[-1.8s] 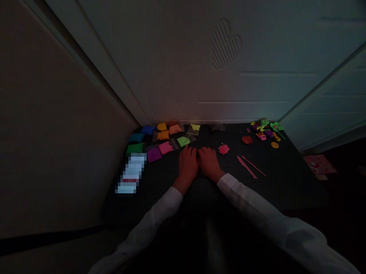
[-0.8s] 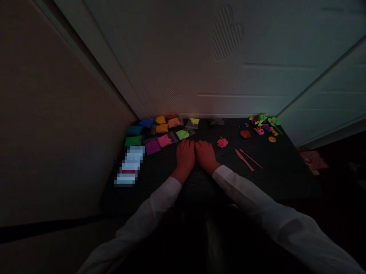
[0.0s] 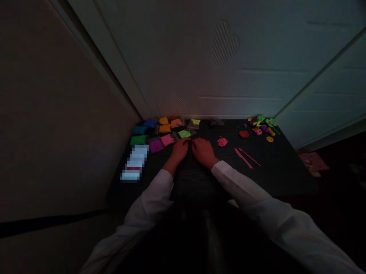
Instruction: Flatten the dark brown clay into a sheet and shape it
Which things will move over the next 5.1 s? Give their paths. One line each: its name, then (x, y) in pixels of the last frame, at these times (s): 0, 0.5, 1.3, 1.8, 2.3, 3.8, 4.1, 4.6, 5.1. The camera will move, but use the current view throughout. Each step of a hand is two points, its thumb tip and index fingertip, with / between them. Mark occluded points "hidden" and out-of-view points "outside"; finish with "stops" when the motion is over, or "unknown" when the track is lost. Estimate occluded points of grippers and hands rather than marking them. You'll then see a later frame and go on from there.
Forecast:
dark brown clay: (190, 158) (185, 161) (181, 162) (181, 160) (176, 161) (189, 158) (198, 162) (197, 160) (194, 158)
left hand: (186, 143)/(191, 139) (185, 141)/(189, 139) (182, 141)/(185, 138) (179, 140)/(181, 137) (177, 140)/(178, 137) (181, 141)/(182, 138) (192, 162)/(192, 156) (187, 168)/(192, 165) (190, 151)/(193, 147)
right hand: (193, 145)/(193, 144) (186, 152)/(185, 150) (179, 153)/(181, 152) (180, 150)/(182, 150) (176, 155)/(175, 153) (194, 139)/(192, 140) (207, 163)/(205, 157) (209, 167)/(206, 165) (196, 149)/(194, 148)

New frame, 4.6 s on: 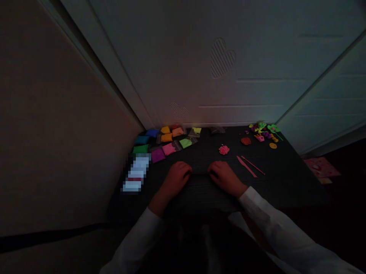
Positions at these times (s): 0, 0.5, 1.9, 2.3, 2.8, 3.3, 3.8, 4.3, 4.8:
dark brown clay: (200, 170) (196, 167) (195, 177) (196, 168) (196, 162) (196, 164) (196, 158) (202, 160) (203, 162)
left hand: (189, 178)/(194, 175) (192, 160)/(195, 157) (188, 183)/(188, 177) (183, 171)/(190, 167) (191, 151)/(194, 150) (193, 153)/(194, 150) (188, 152)/(191, 147) (197, 151)/(199, 147) (198, 151)/(198, 145)
right hand: (212, 178)/(209, 175) (198, 158)/(196, 157) (204, 182)/(201, 175) (208, 171)/(204, 168) (196, 151)/(195, 150) (196, 154)/(195, 152) (196, 151)/(195, 150) (200, 147)/(200, 147) (205, 147)/(202, 146)

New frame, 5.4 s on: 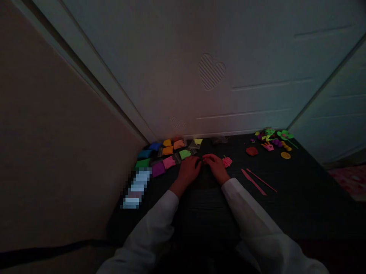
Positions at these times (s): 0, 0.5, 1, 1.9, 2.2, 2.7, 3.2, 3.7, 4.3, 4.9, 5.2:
dark brown clay: (204, 174) (206, 176) (202, 175) (210, 177) (202, 177) (206, 179) (207, 178) (208, 177) (211, 177) (213, 175) (215, 176)
left hand: (200, 162)/(200, 160) (205, 165)/(202, 162) (200, 160)/(200, 157) (208, 167)/(206, 159) (195, 159)/(196, 153) (201, 163)/(200, 155) (202, 164)/(203, 160) (199, 165)/(201, 162) (206, 170)/(208, 166) (208, 165)/(210, 163) (213, 167)/(214, 163)
right hand: (206, 159)/(203, 158) (205, 160)/(202, 158) (206, 160)/(203, 158) (209, 158)/(207, 156) (208, 158)/(206, 156) (208, 158)/(205, 156) (208, 158)/(205, 157) (208, 158)/(205, 156) (213, 155)/(211, 153) (215, 155)/(214, 152) (223, 152)/(222, 150)

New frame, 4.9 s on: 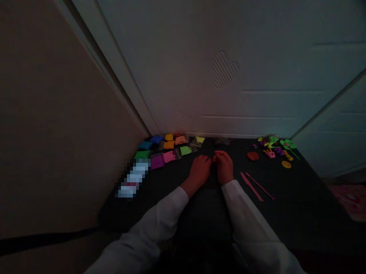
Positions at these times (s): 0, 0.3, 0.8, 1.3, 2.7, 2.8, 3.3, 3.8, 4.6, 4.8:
dark brown clay: (211, 176) (213, 178) (208, 183) (211, 179) (205, 183) (205, 183) (201, 185) (201, 185) (201, 185) (196, 179)
left hand: (208, 165)/(210, 163) (212, 167)/(214, 164) (212, 165)/(213, 162) (217, 165)/(217, 160) (212, 163)/(212, 157) (210, 161)/(210, 155) (204, 162)/(207, 156) (200, 158)/(202, 156) (194, 154)/(197, 156) (195, 154)/(197, 156)
right hand: (217, 155)/(216, 153) (225, 153)/(225, 151) (234, 152)/(233, 150) (233, 153)/(231, 150) (228, 152)/(227, 150) (228, 152)/(227, 151) (229, 152)/(228, 150) (222, 153)/(220, 152) (199, 168)/(198, 169) (191, 180)/(193, 173)

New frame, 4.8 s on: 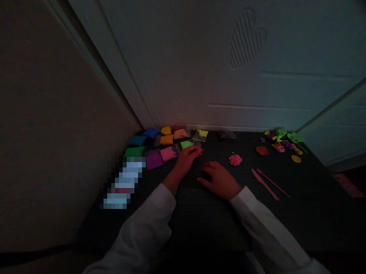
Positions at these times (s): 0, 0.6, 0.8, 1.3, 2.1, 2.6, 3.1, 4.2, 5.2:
dark brown clay: (196, 177) (193, 183) (199, 177) (202, 167) (200, 159) (204, 157) (201, 156) (203, 166) (206, 167)
left hand: (201, 150)/(203, 151) (197, 149)/(200, 150) (197, 148)/(201, 150) (201, 164)/(202, 159) (194, 151)/(194, 147) (194, 152)/(193, 147) (189, 155)/(189, 150) (189, 169)/(190, 166) (187, 175)/(196, 164)
right hand: (199, 180)/(199, 172) (194, 190)/(194, 176) (198, 181)/(198, 168) (203, 172)/(203, 159) (211, 159)/(211, 158) (215, 155)/(214, 156) (214, 155)/(213, 153) (218, 175)/(211, 164) unknown

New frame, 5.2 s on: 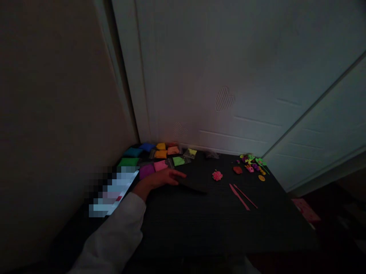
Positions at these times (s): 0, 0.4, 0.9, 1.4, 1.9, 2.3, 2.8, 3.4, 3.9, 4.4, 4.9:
dark brown clay: (192, 186) (190, 188) (192, 188) (188, 186) (185, 187) (185, 187) (185, 187) (185, 189) (187, 186) (180, 193) (181, 191)
left hand: (177, 186)/(185, 178) (180, 186)/(187, 176) (187, 179)/(187, 179) (187, 180)/(184, 182) (183, 171)/(184, 168) (184, 174)/(186, 172) (184, 174)/(186, 172) stops

